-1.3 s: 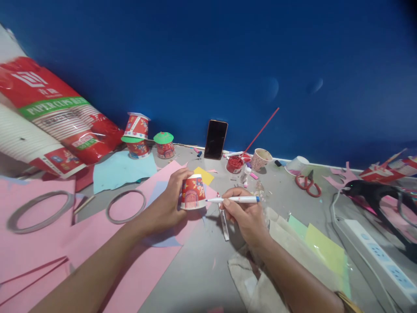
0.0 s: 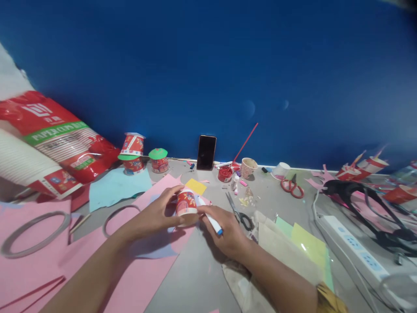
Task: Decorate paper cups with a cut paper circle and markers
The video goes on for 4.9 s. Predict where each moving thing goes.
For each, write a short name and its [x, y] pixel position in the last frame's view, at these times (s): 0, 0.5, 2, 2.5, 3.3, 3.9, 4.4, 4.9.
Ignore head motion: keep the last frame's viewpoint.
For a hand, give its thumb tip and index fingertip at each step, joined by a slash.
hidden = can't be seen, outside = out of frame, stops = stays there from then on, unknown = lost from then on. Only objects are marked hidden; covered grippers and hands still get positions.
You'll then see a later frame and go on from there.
red patterned paper cup: [187, 207] [170, 185] [184, 191] stops
white marker with blue end: [212, 221] [196, 231] [189, 237] stops
white marker with red tip: [215, 229] [215, 229] [228, 192] [222, 185] [219, 169] [268, 284] [262, 247] [226, 193]
cream cloth bag: [274, 259] [274, 259] [274, 259] [274, 259] [274, 259] [268, 274] [261, 283] [260, 270]
left hand: [188, 216]/[184, 188] [174, 194]/[161, 173] [185, 194]/[178, 181] [186, 199]/[174, 178] unknown
right hand: [204, 220]/[193, 212] [203, 231]/[193, 219] [229, 195]/[227, 192] [223, 182]/[221, 184] [221, 147]/[212, 163] [267, 306]/[252, 288] [258, 251]/[249, 241] [222, 195]/[211, 193]

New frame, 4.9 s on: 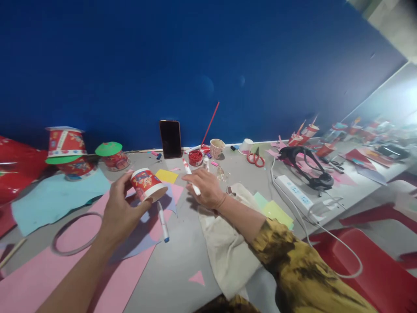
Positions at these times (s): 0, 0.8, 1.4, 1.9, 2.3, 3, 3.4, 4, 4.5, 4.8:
red patterned paper cup: [149, 186] [157, 190] [161, 198] [165, 201] stops
white marker with red tip: [192, 177] [196, 174] [197, 197] [200, 208] stops
left hand: [156, 193]/[137, 172] [162, 200]/[149, 177] [167, 209]/[158, 182] [174, 209]/[163, 185] [171, 208]/[163, 185] [175, 208]/[164, 185] stops
right hand: [188, 180]/[179, 181] [196, 170]/[191, 177] [189, 195]/[190, 200] [189, 208]/[186, 213] [191, 208]/[188, 211] stops

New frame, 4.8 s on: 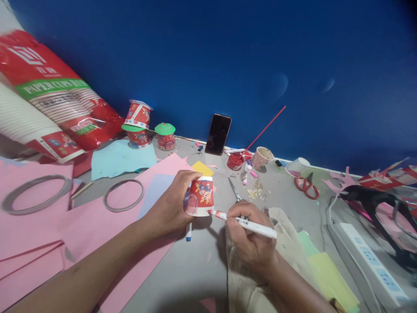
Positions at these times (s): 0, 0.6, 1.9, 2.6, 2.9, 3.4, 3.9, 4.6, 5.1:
red patterned paper cup: [201, 196] [201, 196] [201, 196] [202, 198] [202, 198] [202, 190] [203, 190] [210, 194] [204, 191]
white marker with red tip: [244, 223] [242, 224] [245, 220] [245, 219] [247, 219] [254, 207] [254, 202] [233, 231] [249, 222]
left hand: [207, 208]/[204, 178] [205, 207]/[205, 179] [204, 206]/[204, 178] [209, 209]/[207, 181] [207, 209]/[207, 180] [203, 207]/[197, 174] [208, 214]/[198, 172] [211, 224]/[207, 173] [201, 212]/[204, 173]
right hand: [233, 216]/[228, 223] [232, 217]/[227, 226] [234, 213]/[230, 221] [235, 213]/[230, 223] [235, 213]/[233, 221] [245, 200]/[241, 210] [240, 201]/[237, 197] [224, 218]/[219, 218] [235, 218]/[229, 218]

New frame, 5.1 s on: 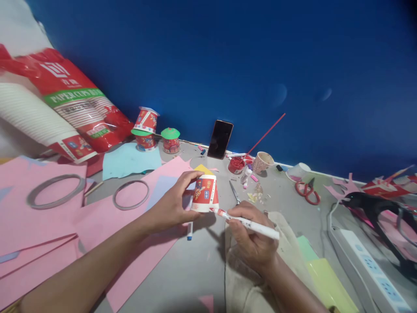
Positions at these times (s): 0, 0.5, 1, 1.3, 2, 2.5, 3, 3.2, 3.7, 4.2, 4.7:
left hand: [202, 212]/[206, 176] [203, 214]/[208, 178] [203, 215]/[208, 179] [203, 215]/[209, 179] [205, 216]/[209, 180] [205, 216]/[209, 180] [205, 216]/[209, 180] [205, 216]/[209, 180] [206, 216]/[209, 180] [208, 219]/[210, 182] [210, 222]/[211, 182]

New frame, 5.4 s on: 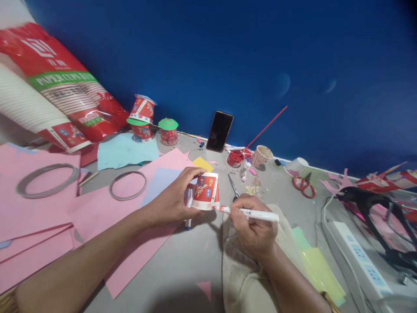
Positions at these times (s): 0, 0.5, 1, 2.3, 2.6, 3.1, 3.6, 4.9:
white marker with red tip: [246, 213] [244, 212] [244, 213] [233, 206] [227, 210] [248, 216] [246, 216] [246, 214]
right hand: [235, 206]/[230, 215] [235, 205]/[230, 215] [234, 206]/[229, 217] [223, 204]/[221, 203] [221, 208]/[216, 205] [234, 210]/[228, 211] [234, 209]/[227, 212] [235, 208]/[228, 215]

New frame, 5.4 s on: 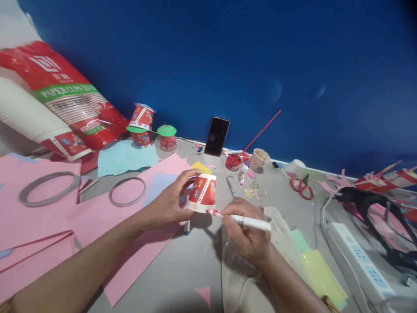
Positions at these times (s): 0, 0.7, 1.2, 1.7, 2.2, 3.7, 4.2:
white marker with red tip: [240, 219] [252, 213] [236, 209] [228, 220] [250, 215] [240, 218] [241, 218]
right hand: [229, 214]/[222, 220] [240, 208]/[234, 216] [223, 204]/[225, 199] [221, 209]/[216, 206] [236, 209]/[226, 207] [224, 211]/[221, 218] [225, 211]/[223, 218]

